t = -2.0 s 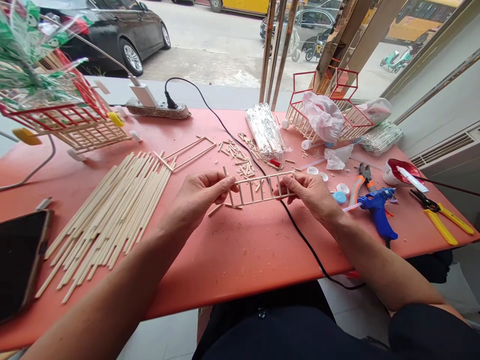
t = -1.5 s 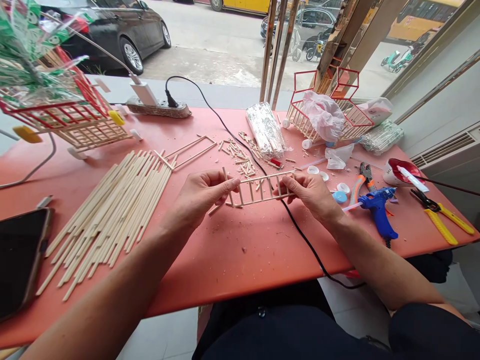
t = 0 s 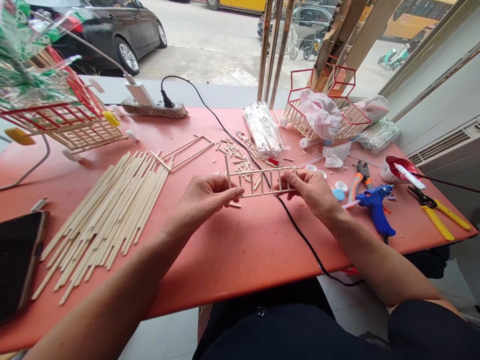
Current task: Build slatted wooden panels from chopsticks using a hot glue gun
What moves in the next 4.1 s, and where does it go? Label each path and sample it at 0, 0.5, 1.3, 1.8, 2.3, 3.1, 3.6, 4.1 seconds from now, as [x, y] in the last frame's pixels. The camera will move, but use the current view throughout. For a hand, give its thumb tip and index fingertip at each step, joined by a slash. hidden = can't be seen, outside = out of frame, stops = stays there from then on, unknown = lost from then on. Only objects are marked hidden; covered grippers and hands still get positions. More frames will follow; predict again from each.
slatted chopstick panel: [260, 183] [261, 182] [254, 184] [261, 194] [262, 201] [262, 170] [267, 158] [269, 142]
left hand: [247, 189]/[238, 200] [239, 177]/[235, 187] [237, 174]/[229, 182] [243, 181]/[240, 195] [247, 186]/[244, 201] [235, 174]/[232, 180] [231, 166]/[232, 168] [226, 160]/[221, 176]
right hand: [282, 169]/[279, 183] [282, 169]/[279, 183] [282, 168]/[276, 179] [274, 183]/[273, 182] [274, 186]/[276, 190] [295, 159]/[287, 160] [293, 156]/[296, 164] [291, 143]/[290, 144]

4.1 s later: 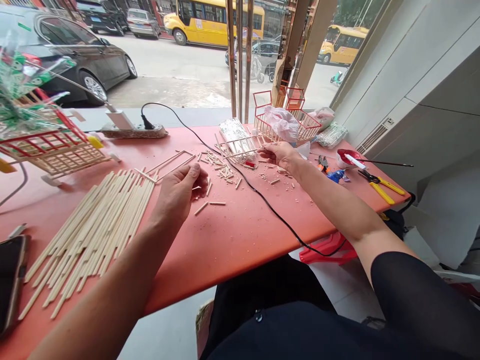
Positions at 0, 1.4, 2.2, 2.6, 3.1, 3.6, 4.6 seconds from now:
open rectangular chopstick frame: [169, 166] [172, 165] [151, 135] [203, 160] [242, 185] [235, 190] [239, 212]
left hand: [207, 162]/[205, 177] [165, 176]/[165, 179] [133, 152]/[133, 152] [183, 167]/[179, 167] [227, 189]/[222, 189] [213, 195]/[210, 196] [203, 190]/[205, 190]
right hand: [263, 146]/[261, 146] [262, 157]/[264, 154] [251, 180]/[247, 179] [253, 170]/[252, 173] [256, 168]/[253, 151] [253, 181]/[256, 191] [247, 193]/[269, 209]

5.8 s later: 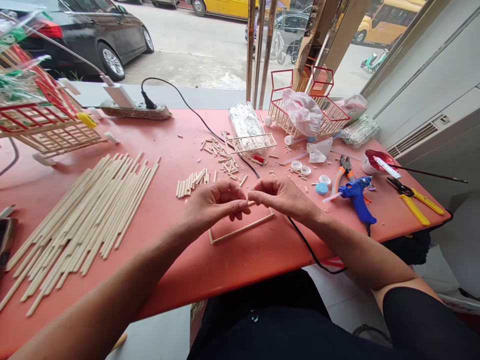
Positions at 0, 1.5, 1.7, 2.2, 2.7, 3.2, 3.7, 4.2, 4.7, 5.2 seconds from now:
short chopstick piece: [250, 202] [257, 202] [259, 203] [263, 207] [261, 205] [245, 215] [227, 227] [217, 231] [217, 232] [217, 221]
left hand: [253, 203]/[243, 201] [250, 205]/[255, 213] [254, 216]/[265, 221] [253, 215]/[265, 217] [255, 212]/[265, 217] [251, 211]/[257, 217] [215, 220]/[227, 225] [205, 226]/[218, 228] [202, 223]/[220, 223] [211, 230]/[221, 236]
right hand: [245, 198]/[251, 203] [262, 182]/[269, 192] [262, 182]/[269, 193] [262, 181]/[267, 190] [264, 180]/[268, 190] [264, 181]/[268, 190] [267, 183]/[274, 193] stops

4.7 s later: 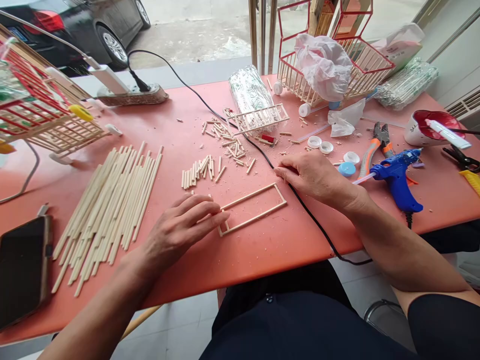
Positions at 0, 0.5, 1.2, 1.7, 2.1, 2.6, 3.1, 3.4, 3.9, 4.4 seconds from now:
short chopstick piece: [227, 224] [226, 213] [224, 199] [231, 173] [223, 176] [224, 182] [219, 173] [215, 164] [227, 168] [226, 169]
blue hot glue gun: [397, 176] [397, 176] [397, 176] [397, 176] [399, 173] [396, 171] outside [281, 145] [284, 157] [282, 160]
left hand: [210, 215]/[229, 216] [219, 223]/[232, 229] [221, 204]/[222, 203] [236, 172]/[231, 178] [221, 178]/[219, 182] [231, 185]/[228, 185] [230, 177]/[228, 177] [227, 170]/[222, 172] [234, 175]/[227, 174] [233, 176]/[227, 175]
right hand: [279, 169]/[288, 181] [279, 169]/[291, 181] [278, 168]/[291, 180] [306, 116]/[306, 148] [386, 172]/[398, 168] [390, 184]/[404, 173] [447, 142]/[428, 144] [278, 152]/[275, 166] [283, 162]/[285, 186] [279, 167]/[288, 189]

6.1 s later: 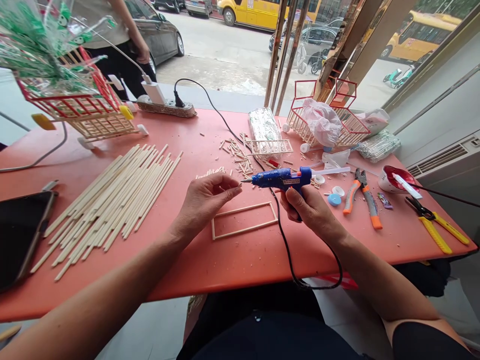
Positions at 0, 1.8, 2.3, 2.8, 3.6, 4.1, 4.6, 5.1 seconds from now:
short chopstick piece: [239, 183] [233, 177] [220, 173] [222, 175] [222, 175] [222, 176] [220, 177] [224, 184]
blue hot glue gun: [287, 182] hidden [299, 184] [284, 193] [282, 193] [282, 193] [285, 198] [357, 186]
left hand: [245, 189]/[240, 188] [238, 183]/[232, 178] [229, 178]/[221, 172] [227, 173]/[220, 179] [229, 175]/[222, 181] [229, 174]/[221, 182] [226, 176]/[220, 180] [230, 184]/[221, 187]

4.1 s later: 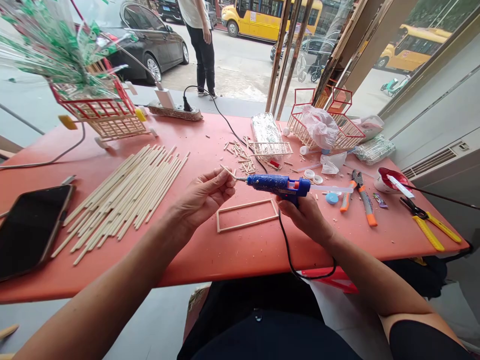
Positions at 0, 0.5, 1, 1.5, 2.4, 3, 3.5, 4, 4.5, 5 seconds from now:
open rectangular chopstick frame: [247, 215] [247, 215] [247, 215] [247, 215] [247, 215] [247, 215] [247, 215] [244, 212] [240, 211] [245, 204]
short chopstick piece: [228, 172] [227, 173] [230, 180] [236, 187] [250, 204] [254, 210] hidden hidden hidden [219, 194]
blue hot glue gun: [283, 188] [286, 192] [352, 185] [363, 204] [366, 210] stops
left hand: [235, 170]/[227, 179] [233, 171]/[226, 177] [236, 178]/[227, 183] [244, 189]/[232, 188] [264, 208]/[247, 207] [261, 208]/[246, 207] [221, 213]/[207, 218] [212, 201]/[209, 204] [223, 208]/[217, 211] [234, 196]/[224, 183]
right hand: [274, 199]/[279, 205] [276, 204]/[276, 206] [342, 192]/[354, 180] [355, 210]/[368, 207] [247, 206]/[255, 208] [247, 214]/[255, 215] [271, 192]/[280, 198] [265, 196]/[274, 201] [254, 205]/[261, 206] [268, 203]/[274, 207]

